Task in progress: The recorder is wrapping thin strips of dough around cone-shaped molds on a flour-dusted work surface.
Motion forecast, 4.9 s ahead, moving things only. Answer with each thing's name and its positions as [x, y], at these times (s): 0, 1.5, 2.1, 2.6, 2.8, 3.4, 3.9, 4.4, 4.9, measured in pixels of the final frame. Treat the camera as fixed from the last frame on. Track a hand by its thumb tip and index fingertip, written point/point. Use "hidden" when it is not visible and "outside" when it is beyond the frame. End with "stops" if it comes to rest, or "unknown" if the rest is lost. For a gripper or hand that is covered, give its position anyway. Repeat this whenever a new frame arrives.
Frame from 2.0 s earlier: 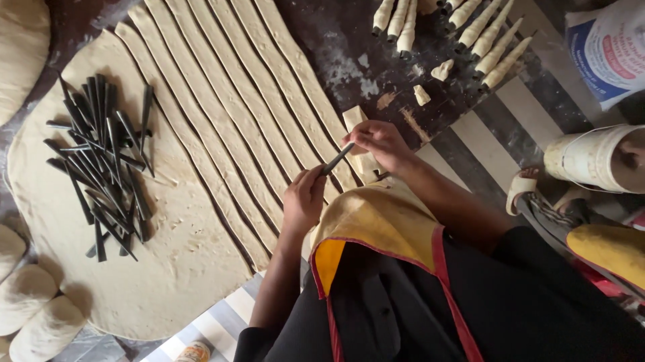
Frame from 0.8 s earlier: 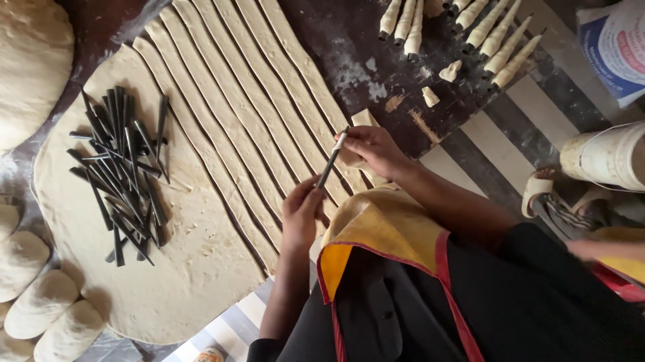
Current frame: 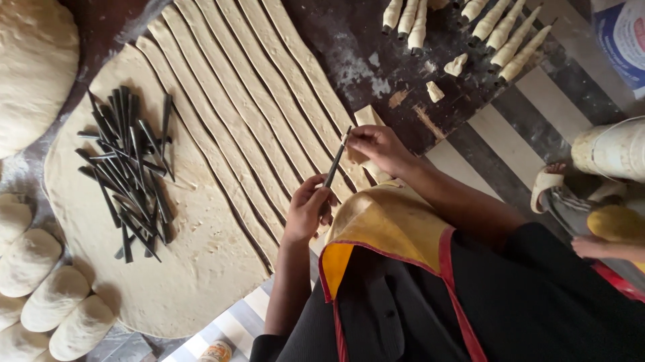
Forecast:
dark metal cone mold: [336, 163] [331, 163] [330, 152] [331, 151] [324, 158] [323, 154] [323, 157] [319, 162] [322, 157]
thin dough strip: [361, 141] [352, 144] [348, 142] [345, 145] [339, 150] [314, 168] [308, 177] [311, 180] [315, 182]
left hand: [323, 189]/[330, 179] [318, 187]/[331, 181] [318, 183]/[321, 182] [317, 184]/[320, 183] [316, 182]/[316, 179] [309, 191]/[311, 189] [305, 192]/[312, 190] [301, 193]/[307, 188] [305, 195]/[306, 192]
right hand: [349, 144]/[345, 142] [344, 134]/[333, 122] [335, 145]/[324, 137] [330, 150]/[320, 145] [324, 154]/[316, 150] [318, 168]/[306, 164] [318, 169]/[311, 160] [314, 176]/[305, 169] [316, 177]/[305, 167]

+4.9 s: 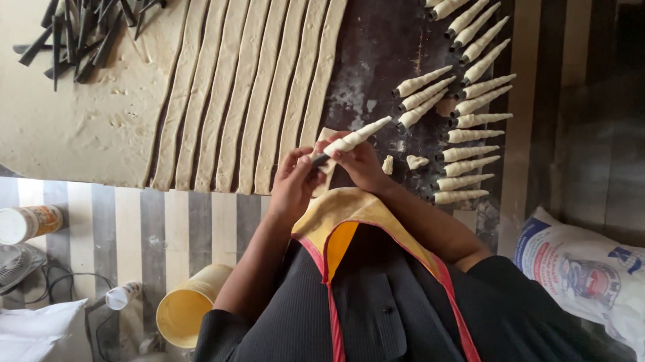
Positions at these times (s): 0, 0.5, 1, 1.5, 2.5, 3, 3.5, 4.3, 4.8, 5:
dark metal cone mold: [351, 142] [350, 135] [349, 137] [349, 135] [349, 127] [342, 149] [387, 109] [451, 38] stops
thin dough strip: [326, 156] [323, 151] [321, 153] [322, 155] [325, 161] [330, 158] [354, 155] [369, 144] [372, 123] [390, 118]
left hand: [307, 159]/[309, 157] [308, 157]/[307, 157] [307, 160]/[307, 162] [309, 161]/[310, 161] [320, 158]/[310, 149] [323, 141]/[325, 137] [377, 124]/[373, 107] [419, 73]/[423, 50] [300, 150]/[301, 147] [299, 145]/[301, 141]
right hand: [333, 152]/[328, 137] [330, 156]/[324, 143] [325, 162]/[319, 148] [324, 163]/[316, 152] [329, 156]/[325, 142] [322, 164]/[317, 158] [359, 133]/[353, 125] [397, 143]/[397, 138] [383, 111]/[386, 107] [432, 78]/[408, 82]

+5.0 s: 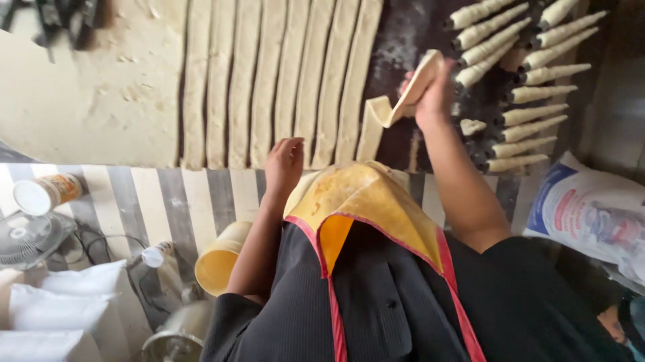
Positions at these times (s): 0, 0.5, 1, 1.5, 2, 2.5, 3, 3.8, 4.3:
dark metal cone mold: outside outside outside [216, 110] [351, 126] [346, 135] [344, 129] [365, 127] [373, 124]
thin dough strip: [398, 109] [399, 128] [381, 127] [378, 116] [371, 119] [363, 116] [368, 127] [367, 135] [368, 135]
left hand: [298, 144]/[299, 140] [190, 76]/[190, 73] outside [177, 49]/[189, 59] [324, 141]/[335, 122] [331, 143]/[337, 128] [331, 148]/[338, 146] [338, 137]/[349, 138] [344, 136]/[343, 138]
right hand: [448, 63]/[421, 66] [430, 107]/[413, 108] [399, 127]/[394, 118] [394, 114]/[396, 105] [379, 118]/[378, 107] [368, 121]/[362, 119] [378, 108]/[367, 99] [374, 118]/[366, 102] [374, 119]/[365, 105]

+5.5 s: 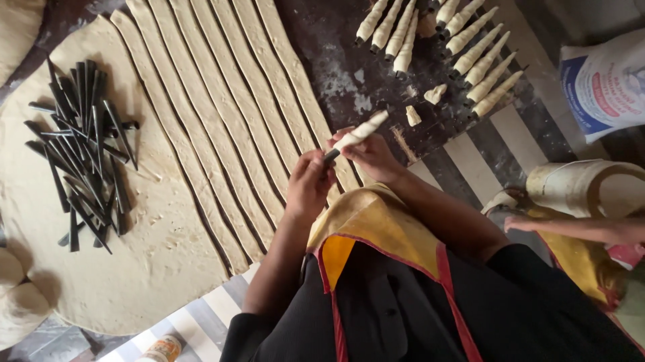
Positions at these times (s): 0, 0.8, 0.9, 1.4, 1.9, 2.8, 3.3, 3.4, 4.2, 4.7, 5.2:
dark metal cone mold: [353, 138] [353, 134] [354, 132] [359, 137] [356, 132] [353, 126] [348, 127] [346, 122] [333, 152] [283, 152] [332, 115]
thin dough strip: [348, 151] [348, 149] [347, 148] [348, 155] [344, 156] [342, 159] [336, 164] [339, 165] [328, 196] [321, 198] [341, 177]
left hand: [318, 162]/[319, 160] [317, 163]/[317, 160] [314, 162]/[317, 163] [316, 164]/[316, 162] [317, 165]/[319, 163] [320, 162]/[318, 160] [313, 163]/[315, 164] [317, 165]/[317, 164] [319, 184]/[302, 177] [298, 169]/[285, 171] [337, 133]/[317, 123]
right hand: [343, 150]/[337, 137] [340, 152]/[333, 140] [338, 154]/[331, 141] [335, 161]/[329, 145] [334, 161]/[327, 147] [333, 159]/[328, 147] [334, 161]/[328, 154] [334, 161]/[328, 152] [323, 191]/[316, 182] [315, 191]/[311, 191] [333, 143]/[328, 142]

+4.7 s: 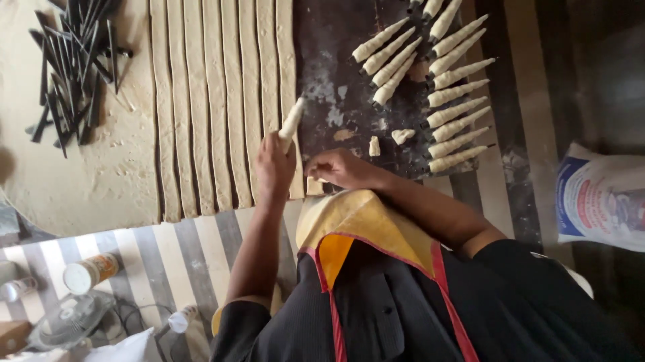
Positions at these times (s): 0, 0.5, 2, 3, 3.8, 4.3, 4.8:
dark metal cone mold: [289, 126] [350, 109] [478, 17] stops
dark metal cone mold: [113, 54] [113, 54] [113, 54] [113, 54] [201, 34] [329, 120] [378, 148]
thin dough strip: [314, 185] [339, 171] [341, 138] [349, 150] [370, 164] [381, 139] [382, 151]
left hand: [300, 148]/[287, 146] [352, 127]/[338, 110] [348, 167]/[341, 159] [300, 162]/[300, 159] [202, 38]/[192, 26] [317, 154]/[310, 145] [351, 167]/[352, 154]
right hand: [311, 176]/[307, 174] [344, 135]/[338, 133] [350, 116]/[341, 108] [352, 130]/[343, 133] [383, 143]/[373, 147] [384, 128]/[377, 126] [382, 140]/[375, 135]

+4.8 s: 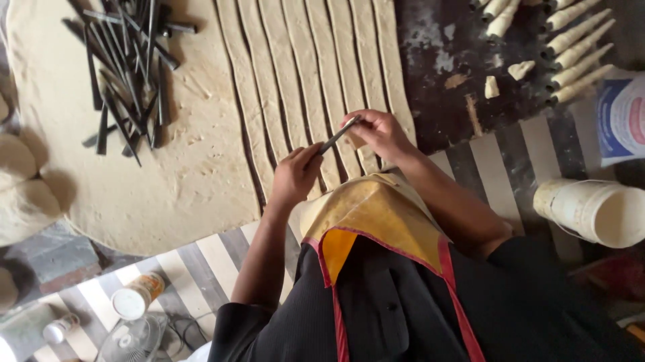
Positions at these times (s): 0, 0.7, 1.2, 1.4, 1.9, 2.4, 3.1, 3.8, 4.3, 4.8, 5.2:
dark metal cone mold: [337, 137] [343, 146] [334, 150] [345, 148] [348, 138] [347, 136] [351, 135] [356, 133] stops
thin dough strip: [355, 137] [358, 139] [353, 152] [361, 157] [362, 154] [356, 150] [351, 145] [357, 132] stops
left hand: [322, 158]/[322, 145] [330, 172]/[331, 160] [324, 171]/[332, 162] [334, 172]/[343, 168] [328, 162]/[338, 158] [318, 156]/[319, 154] [315, 154]/[321, 152] [314, 152]/[319, 148] [314, 151]/[320, 152] [316, 153]/[319, 153] [321, 153]/[322, 151]
right hand: [353, 125]/[346, 120] [358, 122]/[348, 119] [353, 122]/[343, 119] [356, 126]/[346, 122] [357, 127]/[347, 122] [356, 131]/[348, 122] [353, 137]/[347, 125] [347, 143]/[342, 129] [345, 146]/[338, 133] stops

